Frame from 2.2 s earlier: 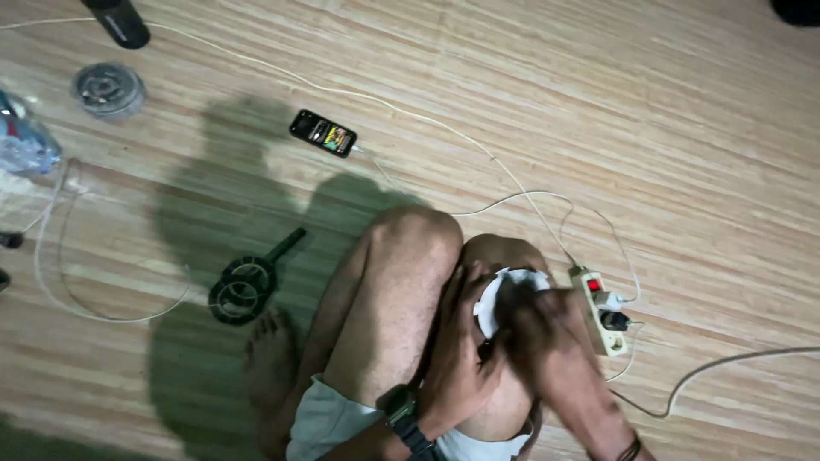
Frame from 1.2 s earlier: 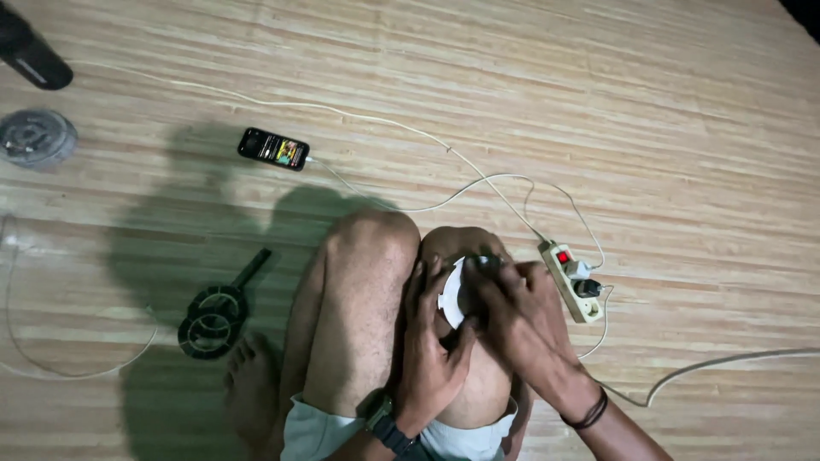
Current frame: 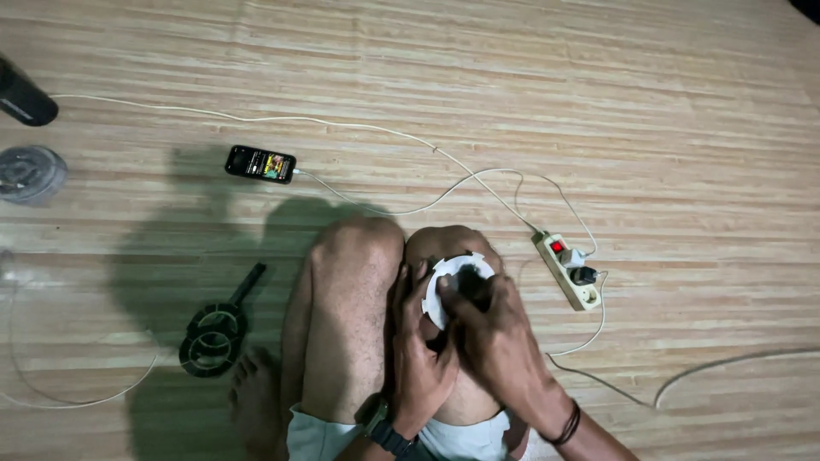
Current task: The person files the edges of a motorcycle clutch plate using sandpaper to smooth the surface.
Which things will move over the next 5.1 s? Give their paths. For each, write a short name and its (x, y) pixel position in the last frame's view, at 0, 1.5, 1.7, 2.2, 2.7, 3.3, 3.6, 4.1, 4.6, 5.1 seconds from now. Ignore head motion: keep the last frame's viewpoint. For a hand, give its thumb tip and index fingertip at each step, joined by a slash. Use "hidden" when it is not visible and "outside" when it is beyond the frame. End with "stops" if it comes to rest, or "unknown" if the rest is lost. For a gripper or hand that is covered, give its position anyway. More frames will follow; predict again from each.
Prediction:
silver clutch plate ring: (459, 293) (461, 293) (460, 295) (469, 295) (484, 316) (521, 351) (512, 335) (532, 366) (494, 328) (480, 311)
small dark sandpaper piece: (471, 283) (451, 298) (450, 299) (507, 237) (517, 248) (513, 247) (633, 246) (643, 278) (521, 285) (509, 273)
left hand: (458, 328)/(432, 277) (461, 331)/(433, 277) (462, 331)/(432, 278) (456, 320)/(440, 287) (458, 316)/(450, 318) (502, 320)/(479, 338) (464, 307)/(475, 335) (476, 364)/(494, 354) (468, 314)/(456, 321) (457, 368)/(426, 336)
right hand: (448, 309)/(442, 283) (461, 316)/(432, 308) (450, 324)/(442, 309) (513, 251)/(506, 227) (521, 261)/(516, 245) (531, 266)/(521, 245) (630, 263)/(651, 273) (641, 306)/(658, 296) (531, 297)/(549, 257) (505, 290)/(522, 262)

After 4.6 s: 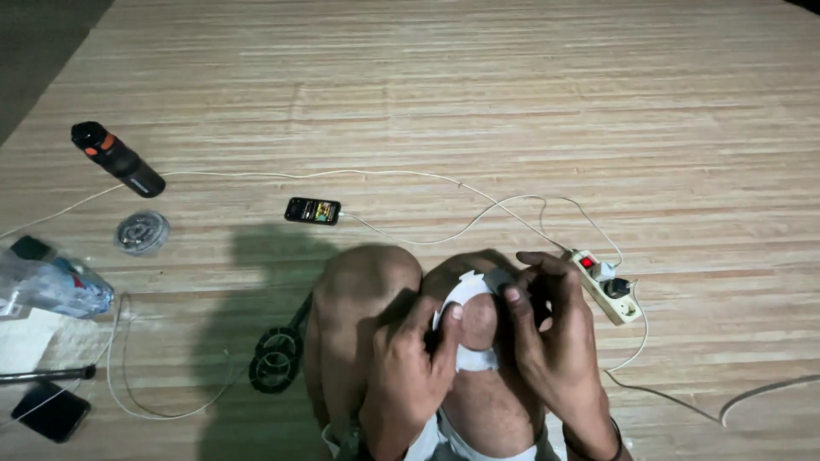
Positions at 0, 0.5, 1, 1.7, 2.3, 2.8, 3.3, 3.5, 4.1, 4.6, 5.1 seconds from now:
silver clutch plate ring: (479, 321) (477, 315) (479, 310) (476, 322) (467, 336) (470, 331) (470, 329) (469, 325) (476, 309) (472, 312) (469, 312)
small dark sandpaper piece: (501, 284) (494, 277) (489, 273) (486, 282) (469, 302) (459, 300) (471, 287) (474, 289) (465, 289) stops
left hand: (455, 310)/(448, 318) (464, 370)/(434, 342) (467, 334)/(454, 381) (476, 360)/(465, 389) (467, 372)/(455, 399) (468, 379)/(463, 378) (475, 366)/(464, 388) (472, 367)/(466, 382) (466, 381)/(463, 375) (464, 391)/(461, 379) (460, 387)/(456, 363)
right hand: (510, 294)/(523, 258) (492, 292)/(503, 267) (492, 281)/(506, 266) (475, 287)/(501, 291) (464, 315)/(484, 313) (449, 310)/(468, 313) (459, 289)/(479, 305) (461, 299)/(479, 315) (449, 298)/(466, 303) (447, 304)/(466, 310) (445, 304)/(468, 316)

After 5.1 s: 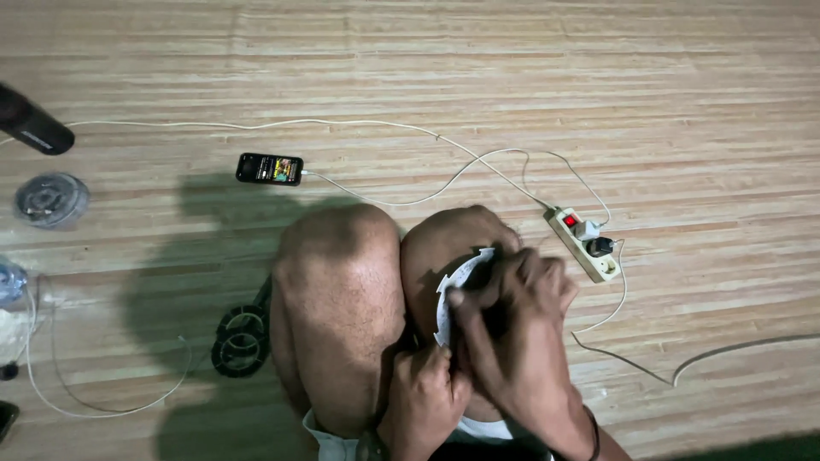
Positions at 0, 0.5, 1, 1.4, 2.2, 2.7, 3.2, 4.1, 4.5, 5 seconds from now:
silver clutch plate ring: (464, 295) (462, 291) (463, 304) (461, 292) (460, 312) (490, 303) (462, 314) (459, 309) stops
small dark sandpaper piece: (471, 287) (471, 282) (490, 267) (480, 279) (527, 280) (569, 280) (517, 305) (523, 322) (525, 323) (519, 315)
left hand: (456, 376)/(451, 349) (458, 371)/(451, 346) (467, 356)/(461, 364) (458, 362)/(450, 341) (437, 323)/(441, 343) (479, 325)/(426, 266) (504, 349)/(460, 267) (491, 337)/(443, 282) (490, 340)/(440, 278) (489, 343)/(435, 276)
right hand: (452, 301)/(480, 315) (451, 297)/(480, 308) (474, 275)/(498, 290) (458, 286)/(483, 294) (518, 286)/(532, 295) (559, 286)/(581, 288) (503, 304)/(511, 294) (501, 302)/(526, 304) (498, 306)/(529, 301) (492, 298)/(515, 286)

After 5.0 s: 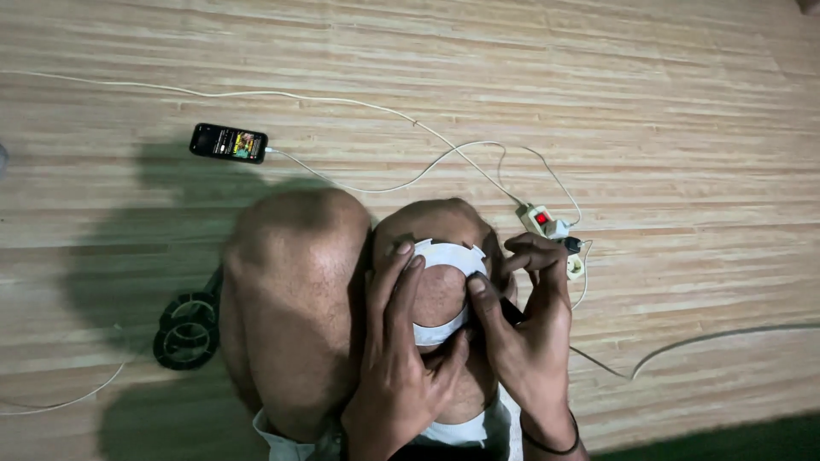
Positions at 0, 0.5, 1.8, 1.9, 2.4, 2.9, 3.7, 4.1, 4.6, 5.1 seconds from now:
small dark sandpaper piece: (502, 305) (491, 300) (486, 286) (487, 297) (487, 285) (483, 268) (481, 279) (481, 283) (477, 263) (475, 265)
right hand: (475, 285)/(500, 274) (475, 303)/(501, 280) (479, 290)/(507, 267) (484, 303)/(507, 283) (483, 288)/(514, 268) (479, 270)/(509, 257) (478, 285)/(504, 262) (480, 290)/(506, 260) (468, 269)/(496, 237) (449, 264)/(476, 229)

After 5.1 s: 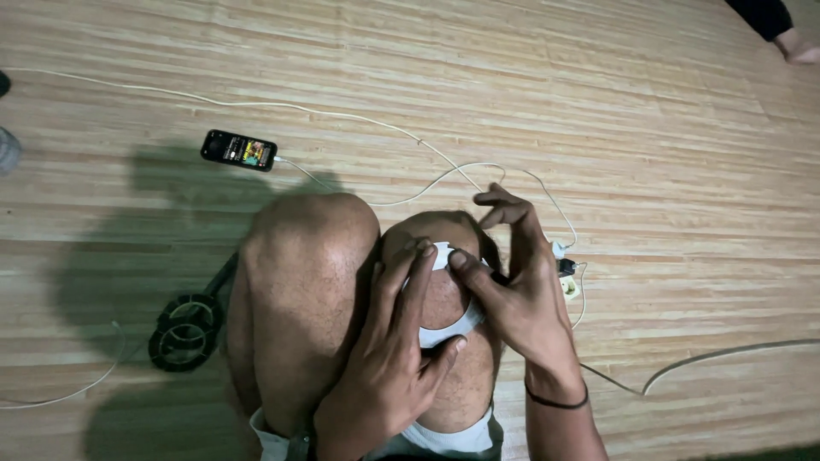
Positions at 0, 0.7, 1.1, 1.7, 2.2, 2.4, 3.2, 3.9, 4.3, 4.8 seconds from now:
small dark sandpaper piece: (477, 265) (484, 268) (484, 271) (475, 258) (455, 253) (471, 260) (491, 263) (506, 292) (503, 306) (497, 298)
left hand: (467, 343)/(428, 250) (465, 342)/(431, 250) (464, 344)/(430, 250) (463, 339)/(431, 249) (462, 344)/(428, 250) (461, 342)/(425, 248) (466, 335)/(418, 248) (479, 326)/(438, 236) (454, 330)/(413, 242) (447, 339)/(414, 244)
right hand: (452, 264)/(479, 231) (480, 278)/(503, 243) (480, 281)/(503, 248) (468, 267)/(486, 231) (445, 262)/(463, 217) (460, 272)/(481, 225) (473, 259)/(499, 227) (491, 287)/(517, 259) (482, 298)/(507, 262) (477, 293)/(507, 262)

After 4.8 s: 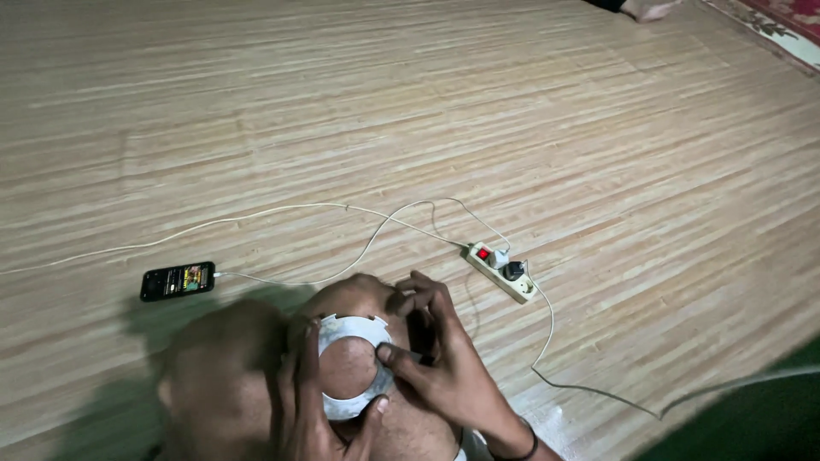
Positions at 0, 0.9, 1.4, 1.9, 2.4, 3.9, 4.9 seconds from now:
small dark sandpaper piece: (401, 353) (387, 348) (378, 321) (372, 314) (370, 317) (375, 327) (364, 321)
left hand: (386, 406)/(313, 333) (374, 396)/(296, 333) (377, 394)/(304, 328) (377, 402)/(302, 335) (380, 403)/(307, 333) (388, 394)/(314, 325) (393, 395)/(318, 327)
right hand: (382, 356)/(397, 317) (384, 353)/(396, 323) (377, 329)/(389, 291) (374, 320)/(381, 288) (373, 325)/(381, 294) (362, 333)/(371, 296) (348, 327)/(357, 297)

